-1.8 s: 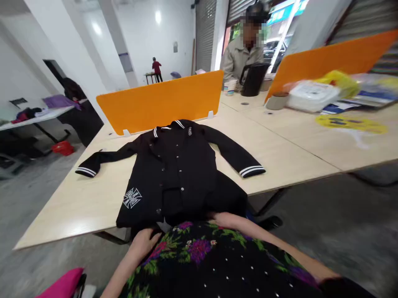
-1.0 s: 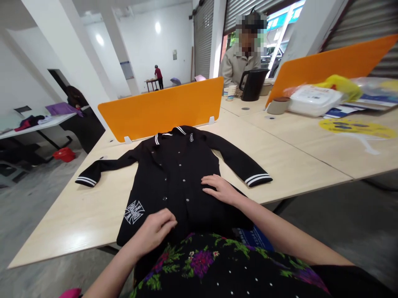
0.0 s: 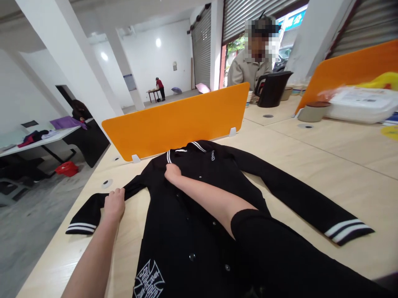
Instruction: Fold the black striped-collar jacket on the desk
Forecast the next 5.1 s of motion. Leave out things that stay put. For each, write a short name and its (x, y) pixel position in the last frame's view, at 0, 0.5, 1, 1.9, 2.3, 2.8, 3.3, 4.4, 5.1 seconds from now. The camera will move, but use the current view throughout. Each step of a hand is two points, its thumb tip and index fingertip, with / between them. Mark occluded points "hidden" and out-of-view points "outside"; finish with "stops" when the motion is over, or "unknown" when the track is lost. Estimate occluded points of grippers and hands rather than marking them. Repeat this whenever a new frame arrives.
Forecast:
black jacket with striped collar: (197, 225) (196, 226) (196, 225) (203, 231) (206, 238) (215, 243) (215, 244) (216, 241) (213, 233)
left hand: (120, 195)/(124, 193) (113, 197)/(114, 196) (125, 269)/(118, 274) outside outside outside outside outside (198, 220)/(192, 218)

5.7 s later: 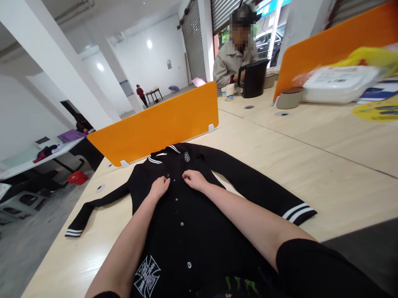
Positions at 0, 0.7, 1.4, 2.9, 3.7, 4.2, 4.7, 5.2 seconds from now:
black jacket with striped collar: (180, 223) (187, 217) (185, 215) (190, 215) (187, 216) (184, 215) stops
left hand: (162, 176)/(163, 178) (159, 183)/(156, 177) (159, 183)/(156, 177) unknown
right hand: (187, 180)/(183, 181) (174, 165)/(174, 164) (175, 163)/(174, 160) (178, 155)/(172, 153) (175, 152)/(174, 150) (175, 146)/(174, 145) (176, 152)/(173, 151) (172, 168)/(170, 166)

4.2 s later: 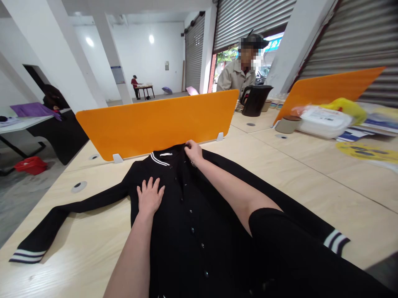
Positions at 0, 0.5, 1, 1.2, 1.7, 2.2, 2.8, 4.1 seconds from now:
black jacket with striped collar: (192, 228) (192, 230) (191, 231) (191, 230) (188, 225) (190, 223) (189, 226) (193, 238)
left hand: (163, 187)/(158, 179) (162, 186)/(157, 178) (179, 181)/(174, 179) (173, 174)/(172, 175) (161, 172)/(161, 173) (156, 167)/(157, 170) (171, 165)/(173, 164) (189, 179)/(181, 171)
right hand: (186, 147)/(185, 145) (186, 154)/(182, 152) (181, 171)/(178, 169) (177, 178)/(177, 173) (176, 171)/(176, 170) (176, 179)/(175, 172) (178, 179)/(176, 171) (297, 235)/(292, 235)

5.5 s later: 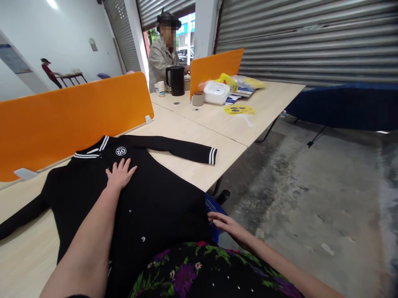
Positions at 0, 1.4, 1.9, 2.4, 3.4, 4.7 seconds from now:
black jacket with striped collar: (131, 214) (130, 225) (133, 216) (131, 212) hidden (125, 208)
left hand: (134, 166)/(129, 157) (46, 296)/(53, 278) (82, 203)/(77, 193) (81, 205)/(81, 205) (120, 194)/(118, 184) (52, 192)/(50, 195)
right hand: (212, 222)/(207, 218) (161, 208)/(154, 197) (132, 174)/(133, 164) (131, 171)/(131, 164) unknown

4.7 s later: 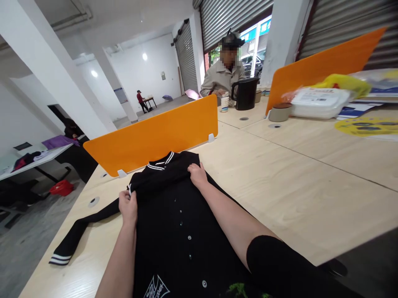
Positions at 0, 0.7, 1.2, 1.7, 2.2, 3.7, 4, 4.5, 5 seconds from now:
black jacket with striped collar: (185, 228) (187, 230) (185, 232) (186, 230) (186, 229) (186, 228) (187, 227) (189, 229) (193, 239)
right hand: (193, 172)/(186, 172) (178, 180)/(176, 171) (173, 192)/(169, 185) (173, 178)/(171, 174) (174, 176)/(177, 175) (178, 169)/(177, 165) (183, 177)/(182, 171) (187, 170)/(185, 163) (184, 177)/(184, 169)

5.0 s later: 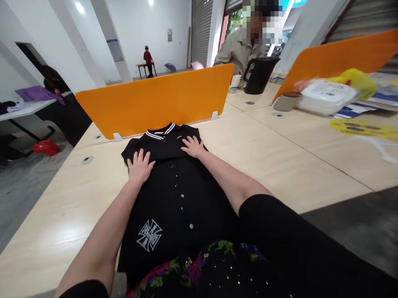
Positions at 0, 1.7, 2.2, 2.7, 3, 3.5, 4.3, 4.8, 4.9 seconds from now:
black jacket with striped collar: (182, 199) (185, 207) (196, 243) (191, 227) (193, 234) (194, 231) (195, 237) (197, 241) (200, 248)
left hand: (152, 162)/(148, 153) (150, 274)/(145, 254) outside/(119, 284) outside outside outside outside outside/(171, 280) outside/(187, 289)
right hand: (181, 147)/(182, 140) (239, 248)/(230, 219) (302, 281)/(269, 244) outside/(269, 267) outside/(277, 274) (296, 291)/(293, 279) outside outside outside

